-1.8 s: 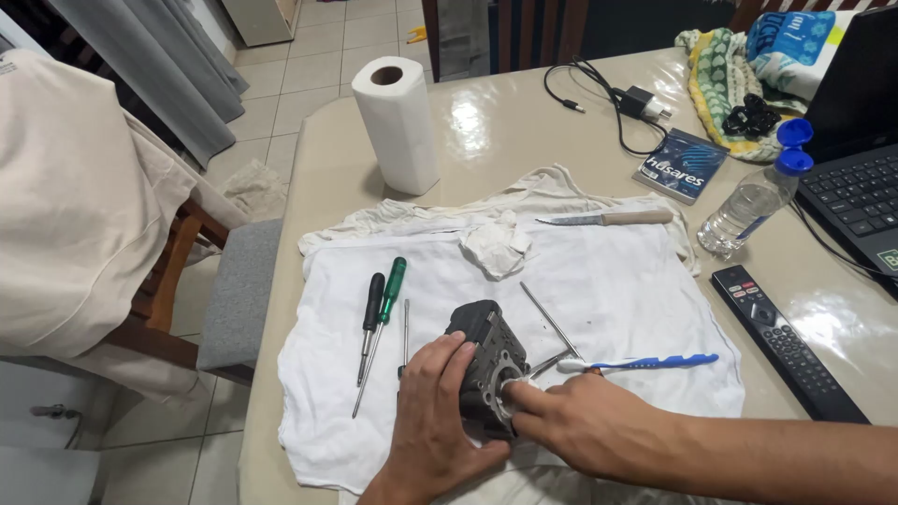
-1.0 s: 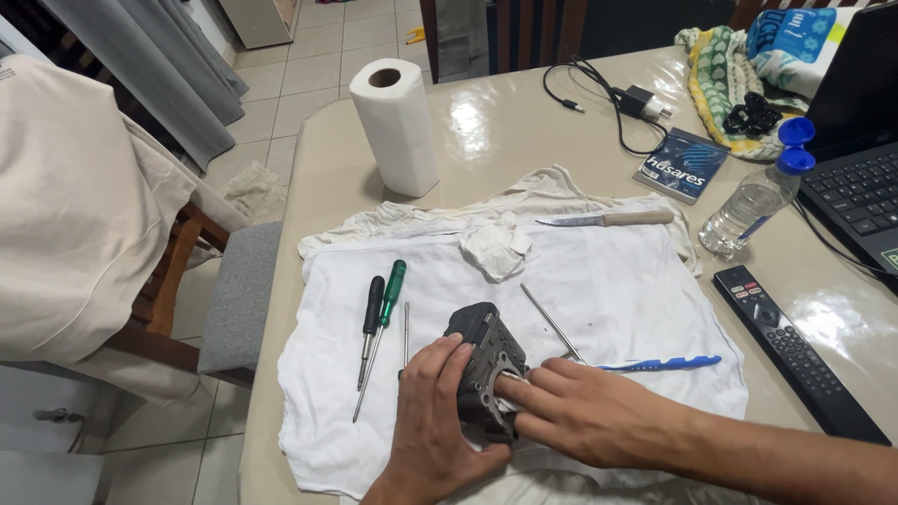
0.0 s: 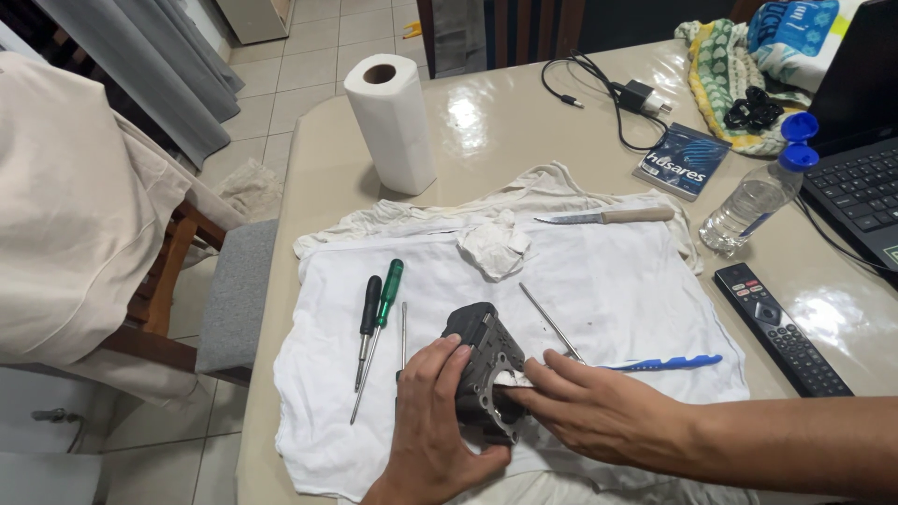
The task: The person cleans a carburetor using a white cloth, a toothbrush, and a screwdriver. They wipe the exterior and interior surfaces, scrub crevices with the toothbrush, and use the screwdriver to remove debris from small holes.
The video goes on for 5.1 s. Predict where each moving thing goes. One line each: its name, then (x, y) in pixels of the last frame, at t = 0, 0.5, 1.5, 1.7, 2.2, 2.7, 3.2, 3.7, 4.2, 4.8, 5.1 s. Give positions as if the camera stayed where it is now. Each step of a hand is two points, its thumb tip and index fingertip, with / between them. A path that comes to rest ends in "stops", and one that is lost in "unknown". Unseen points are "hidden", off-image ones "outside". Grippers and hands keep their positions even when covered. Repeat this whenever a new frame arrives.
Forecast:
small soiled white wiping wad: (511, 379) (512, 379) (514, 408) (515, 409) (517, 410) (524, 397) (526, 404) (525, 399) (521, 412) (526, 415) (524, 393)
right hand: (555, 417)/(534, 394) (548, 425)/(529, 401) (542, 430)/(541, 438) (551, 422)/(539, 433) (540, 422)/(537, 430) (531, 415)/(521, 388) (520, 414)/(503, 413) (524, 417)/(497, 394) (535, 425)/(497, 421) (549, 427)/(504, 414) (520, 407)/(510, 392)

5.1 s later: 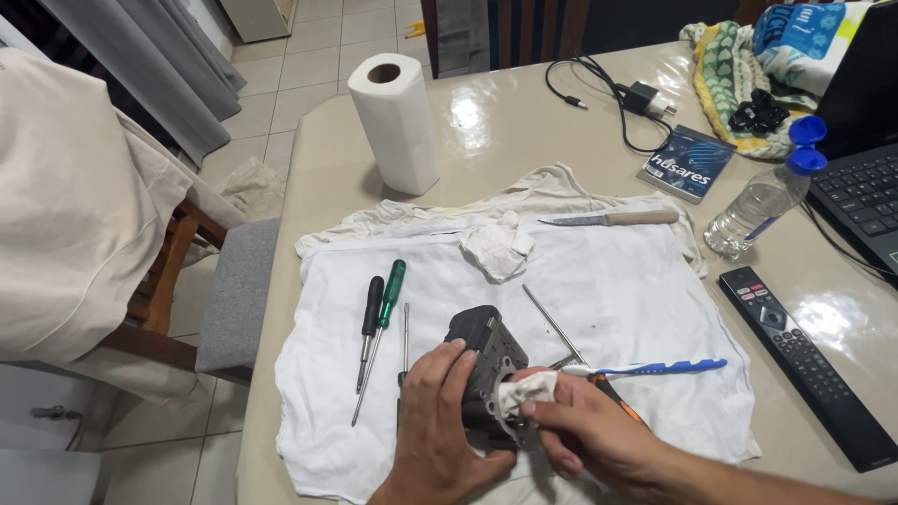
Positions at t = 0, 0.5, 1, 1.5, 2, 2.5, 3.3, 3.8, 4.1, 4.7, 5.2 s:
grey metal carburetor (throttle body): (487, 368) (486, 372) (487, 369) (486, 367) (483, 367) (480, 371) (463, 347) (462, 346) (469, 352) (502, 373) (512, 380)
small soiled white wiping wad: (525, 394) (516, 419) (517, 413) (509, 377) (533, 361) (560, 344) (602, 366) (605, 397) (622, 397) (543, 388) (548, 412)
left hand: (511, 437)/(469, 357) (513, 437)/(466, 359) (509, 439)/(468, 356) (510, 436)/(465, 354) (505, 430)/(455, 347) (502, 423)/(441, 327) (378, 365)/(437, 324) (401, 393)/(467, 334) (409, 396)/(480, 344) (463, 405)/(518, 370) (480, 416)/(512, 366)
right hand: (521, 408)/(511, 393) (525, 449)/(541, 438) (544, 421)/(510, 419) (557, 415)/(538, 400) (545, 413)/(515, 397) (563, 353)/(588, 377) (611, 383)/(584, 347) (614, 420)/(593, 371) (621, 408)/(608, 382) (556, 422)/(548, 417) (580, 443)/(580, 434)

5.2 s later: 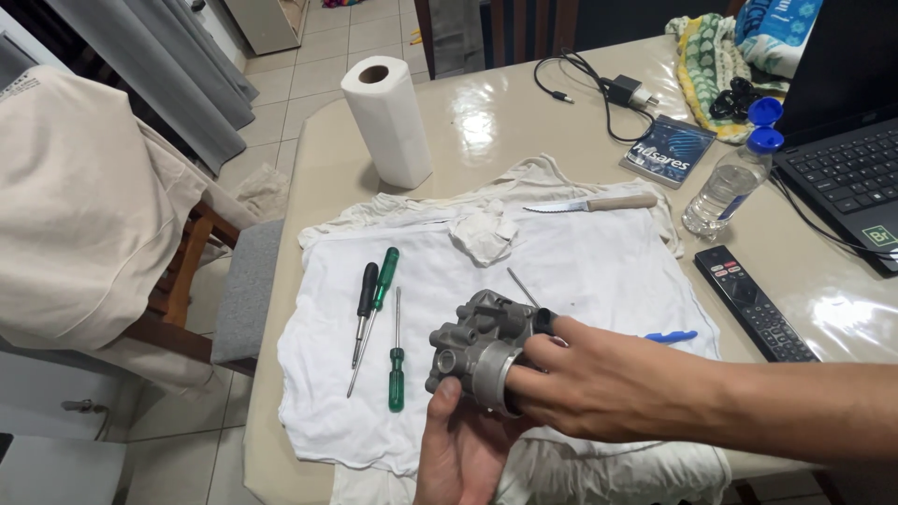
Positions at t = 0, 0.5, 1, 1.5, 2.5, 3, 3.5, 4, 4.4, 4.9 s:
grey metal carburetor (throttle body): (485, 348) (489, 349) (487, 347) (488, 350) (506, 353) (508, 372) (507, 373) (511, 370) (511, 382) (504, 378)
small soiled white wiping wad: (511, 371) (516, 392) (521, 414) (537, 411) (564, 382) (563, 437) (562, 432) (573, 405) (571, 448) (570, 441)
left hand: (454, 378)/(487, 337) (451, 377)/(487, 342) (454, 382)/(494, 342) (470, 393)/(469, 345) (496, 403)/(483, 343) (493, 419)/(479, 366) (500, 420)/(480, 357) (505, 428)/(475, 350) (503, 444)/(481, 353) (493, 434)/(477, 355)
right hand: (544, 401)/(546, 395) (546, 413)/(564, 412) (531, 427)/(517, 420) (535, 419)/(512, 412) (556, 381)/(519, 392) (557, 426)/(515, 426) (559, 439)/(541, 454) (560, 418)/(522, 409) (553, 445)/(510, 434) (552, 432)/(503, 431)

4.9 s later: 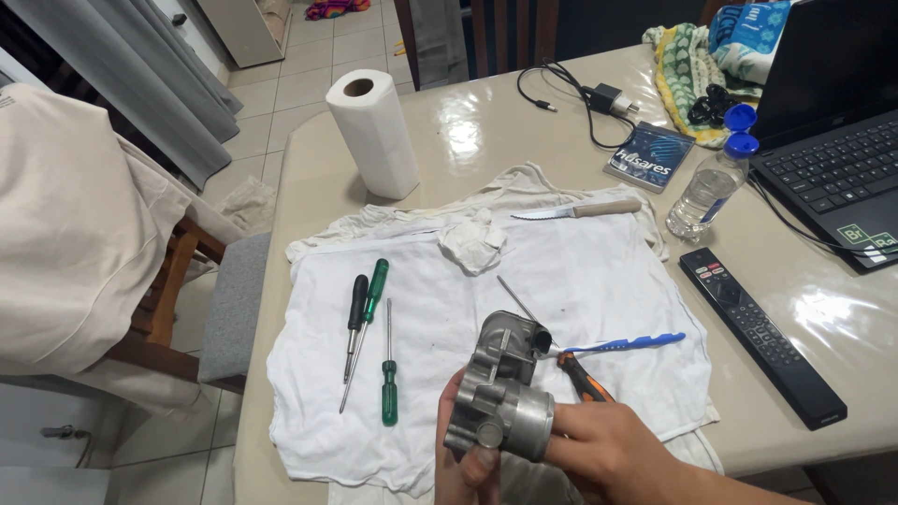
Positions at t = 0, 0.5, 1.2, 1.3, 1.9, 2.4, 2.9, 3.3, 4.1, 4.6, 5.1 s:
grey metal carburetor (throttle body): (502, 387) (508, 389) (497, 372) (495, 370) (485, 364) (494, 369) (496, 369) (501, 373) (504, 374) (509, 384) (494, 382)
small soiled white wiping wad: (571, 448) (569, 442) (543, 438) (540, 438) (507, 433) (537, 443) (543, 440) (548, 437) (562, 413) (567, 433) (572, 381)
left hand: (494, 445)/(474, 365) (499, 455)/(477, 362) (476, 421)/(481, 373) (463, 417)/(486, 373) (424, 432)/(493, 375) (468, 425)/(488, 360) (482, 421)/(476, 364) (495, 422)/(475, 353) (501, 440)/(467, 348) (503, 454)/(476, 350) (487, 436)/(467, 361)
right hand: (554, 440)/(505, 441) (556, 449)/(524, 447) (547, 430)/(528, 434) (541, 430)/(522, 423) (569, 470)/(521, 430) (558, 438)/(512, 428) (542, 432)/(549, 440) (547, 433)/(528, 433) (547, 425)/(508, 421) (541, 447)/(510, 424) (538, 447)/(519, 444)

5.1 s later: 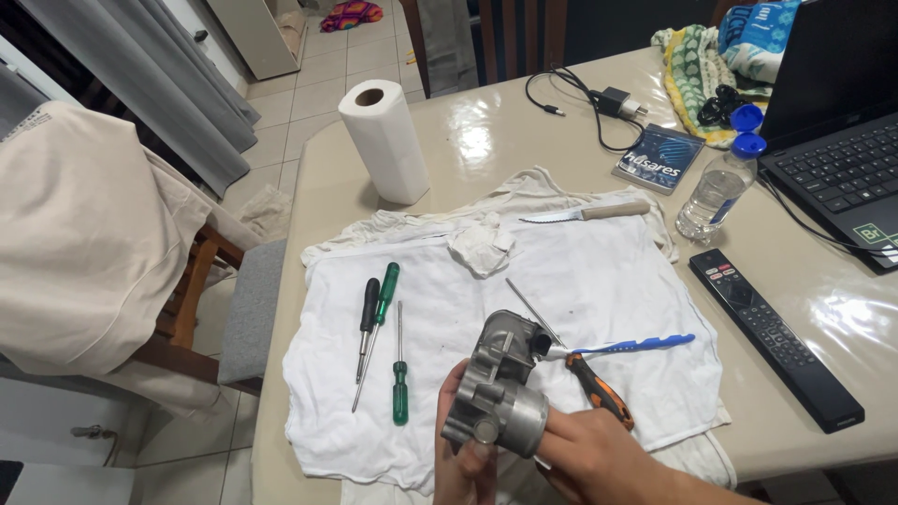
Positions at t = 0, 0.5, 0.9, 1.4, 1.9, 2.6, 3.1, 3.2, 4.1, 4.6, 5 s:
grey metal carburetor (throttle body): (500, 383) (476, 372) (450, 357) (434, 357) (414, 355) (456, 326) (451, 323) (451, 318) (445, 336) stops
small soiled white wiping wad: (577, 381) (580, 328) (583, 286) (581, 305) (607, 324) (580, 314) (568, 241) (565, 241) (488, 224) (479, 240) (484, 219)
larger crumpled white paper towel: (480, 245) (480, 245) (480, 245) (480, 245) (480, 245) (480, 245) (480, 245) (480, 245) (480, 245) (465, 249) (475, 222)
left hand: (491, 434)/(473, 362) (447, 422)/(464, 368) (408, 404)/(448, 356) (393, 398)/(453, 353) (384, 424)/(469, 320) (418, 356)/(476, 326) (414, 347)/(486, 329) (414, 346)/(490, 330) (423, 399)/(489, 397) (429, 321)/(433, 294) (474, 239)/(469, 223)
right hand: (543, 447)/(524, 443) (566, 421)/(541, 400) (586, 308)/(598, 310) (593, 321)/(585, 311) (621, 332)/(606, 329) (588, 317)/(589, 315) (584, 237)/(576, 228) (580, 237)/(572, 232) (494, 224)/(497, 210) (493, 248)/(484, 203) (491, 239)/(489, 207)

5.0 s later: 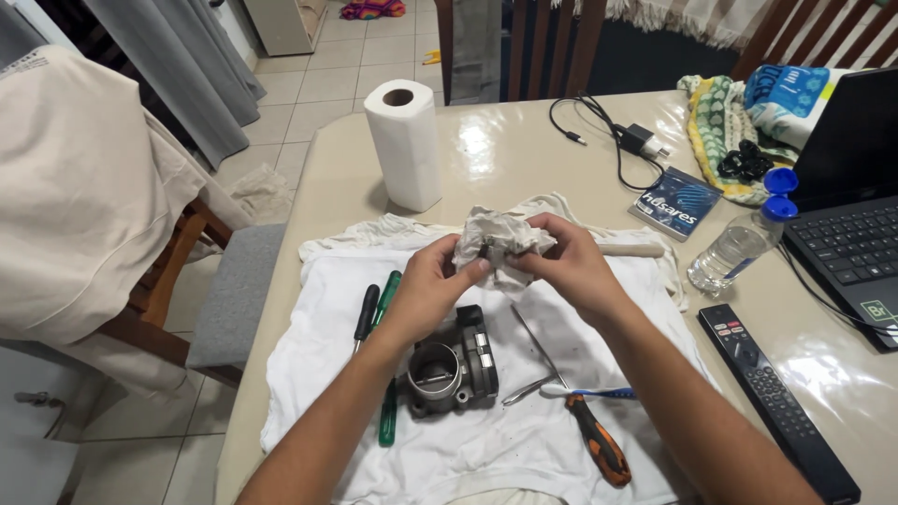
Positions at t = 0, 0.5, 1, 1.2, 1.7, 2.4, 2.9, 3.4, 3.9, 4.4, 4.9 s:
larger crumpled white paper towel: (497, 247) (499, 272) (517, 263) (513, 258) (520, 252) (510, 268) (486, 301) (489, 304) (476, 265) (537, 256) (538, 259)
left hand: (494, 264)/(489, 246) (492, 276)/(500, 251) (491, 256)/(507, 241) (500, 246)/(512, 236) (519, 266)/(502, 238) (516, 285)/(513, 265) (485, 315)/(494, 287) (481, 310)/(488, 296) (479, 265)/(481, 248) (533, 255)/(530, 247) (513, 255)/(519, 243)
right hand: (508, 264)/(509, 231) (517, 278)/(507, 244) (556, 255)/(529, 249) (526, 270)/(525, 249) (521, 265)/(523, 253) (510, 283)/(526, 232) (491, 319)/(494, 298) (499, 321)/(495, 300) (509, 311)/(509, 282) (530, 265)/(534, 250) (545, 260)/(543, 245)

